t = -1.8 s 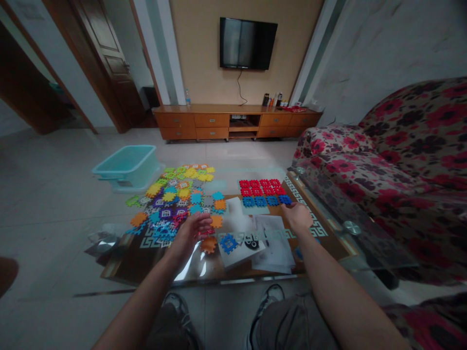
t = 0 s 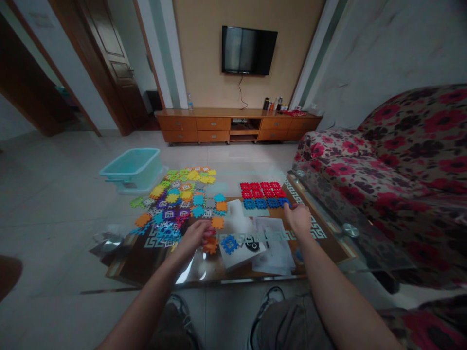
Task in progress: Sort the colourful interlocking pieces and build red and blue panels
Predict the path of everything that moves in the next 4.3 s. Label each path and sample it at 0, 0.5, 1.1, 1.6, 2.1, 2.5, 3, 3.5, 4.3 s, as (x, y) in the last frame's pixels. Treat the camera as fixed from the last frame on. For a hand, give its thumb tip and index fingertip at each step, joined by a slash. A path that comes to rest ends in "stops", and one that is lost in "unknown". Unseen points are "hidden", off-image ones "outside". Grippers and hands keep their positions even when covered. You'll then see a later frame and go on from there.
left hand: (211, 221)/(212, 224) (211, 235)/(209, 233) (210, 254)/(213, 240) (210, 253)/(213, 239) (211, 252)/(212, 240) (207, 232)/(206, 224) (190, 211)/(184, 203) (174, 205)/(167, 199) (167, 203)/(164, 200)
right hand: (286, 203)/(292, 206) (245, 227)/(246, 219) (233, 254)/(224, 238) (232, 259)/(230, 239) (233, 259)/(229, 240) (232, 253)/(230, 244) (232, 251)/(230, 243) (231, 250)/(230, 244) (226, 245)/(224, 239)

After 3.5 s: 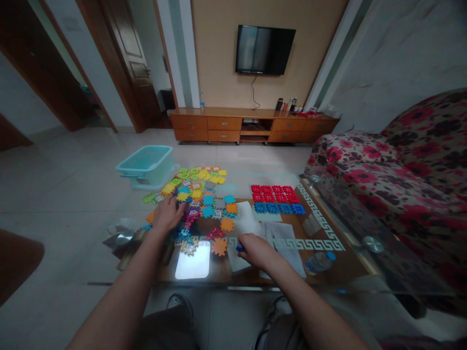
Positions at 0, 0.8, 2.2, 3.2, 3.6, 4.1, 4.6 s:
left hand: (184, 203)/(178, 197) (178, 200)/(175, 197) (170, 199)/(166, 196) (175, 203)/(174, 199) (172, 202)/(172, 202) (175, 201)/(176, 199) (189, 206)/(191, 202)
right hand: (241, 254)/(240, 248) (236, 249)/(234, 242) (236, 248)/(233, 241) (235, 248)/(233, 241) (235, 248)/(233, 241) (235, 248)/(233, 241) (236, 248)/(236, 243)

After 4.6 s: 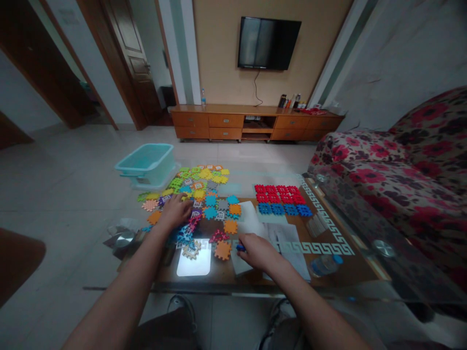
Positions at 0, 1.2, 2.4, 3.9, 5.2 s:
blue interlocking tile with window: (240, 247) (240, 247) (251, 220) (248, 228) (244, 233)
blue interlocking tile: hidden (174, 189) (228, 220) (231, 224) (240, 233)
left hand: (190, 207)/(193, 203) (171, 190)/(172, 189) (222, 225)/(219, 221) (229, 228)/(227, 226) (241, 242)/(236, 229)
right hand: (240, 252)/(240, 247) (240, 253)/(236, 243) (251, 225)/(251, 218) (252, 224)/(249, 214) (247, 231)/(245, 222)

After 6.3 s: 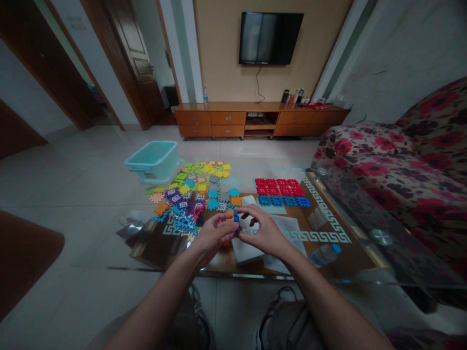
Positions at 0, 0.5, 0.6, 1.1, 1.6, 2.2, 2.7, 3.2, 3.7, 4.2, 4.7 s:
blue interlocking tile with window: (237, 221) (237, 220) (237, 221) (237, 221) (237, 225) (235, 231) (235, 231) (235, 232) (227, 220) stops
blue interlocking tile: (236, 220) (236, 219) (236, 220) (236, 220) (236, 224) (234, 231) (234, 231) (233, 233) (226, 220) stops
left hand: (238, 224)/(231, 217) (240, 225)/(231, 217) (240, 225)/(231, 217) (240, 225)/(232, 219) (238, 223)/(234, 220) (236, 220)/(235, 221) (236, 221)/(235, 220) (236, 223)/(234, 221) (225, 210)/(222, 206) stops
right hand: (241, 232)/(234, 212) (241, 232)/(234, 212) (241, 232)/(234, 211) (241, 233)/(234, 214) (241, 235)/(232, 216) (239, 239)/(229, 221) (239, 239)/(228, 220) (238, 240)/(228, 222) (230, 232)/(233, 216) (227, 227)/(227, 226) (226, 227)/(227, 226)

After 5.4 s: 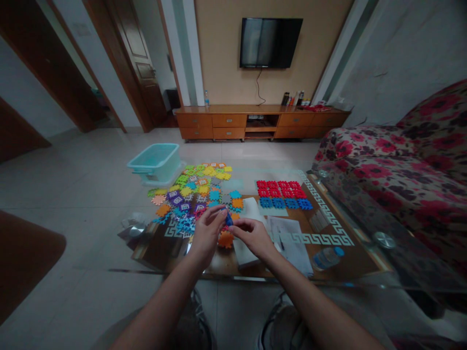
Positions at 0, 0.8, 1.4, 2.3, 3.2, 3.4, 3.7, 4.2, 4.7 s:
blue interlocking tile with window: (229, 219) (229, 219) (229, 218) (265, 197) (323, 201) (321, 203) stops
blue interlocking tile: (228, 219) (227, 219) (228, 218) (264, 195) (323, 199) (321, 202) stops
left hand: (226, 211)/(225, 206) (226, 211)/(224, 206) (226, 211)/(224, 205) (212, 209)/(220, 206) (213, 209)/(223, 208) (215, 210)/(224, 209) stops
right hand: (229, 228)/(229, 227) (229, 227)/(230, 226) (230, 226)/(231, 226) (268, 206)/(272, 202) (319, 207)/(328, 209) (318, 208)/(327, 211) stops

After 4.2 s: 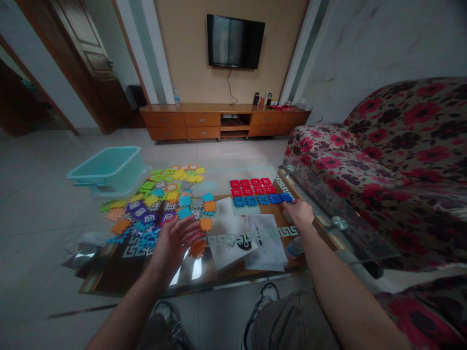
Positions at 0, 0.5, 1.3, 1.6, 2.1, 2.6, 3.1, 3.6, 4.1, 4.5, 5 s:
left hand: (182, 220)/(194, 218) (182, 220)/(194, 218) (182, 220)/(195, 218) (182, 220)/(195, 219) (184, 221)/(193, 220) (192, 224)/(197, 224) (196, 248)/(196, 232) (191, 265)/(192, 234) stops
right hand: (285, 203)/(290, 205) (286, 203)/(292, 204) (285, 203)/(293, 204) (285, 203)/(293, 204) (293, 209)/(295, 207) (239, 231)/(238, 233) (230, 254)/(230, 256) stops

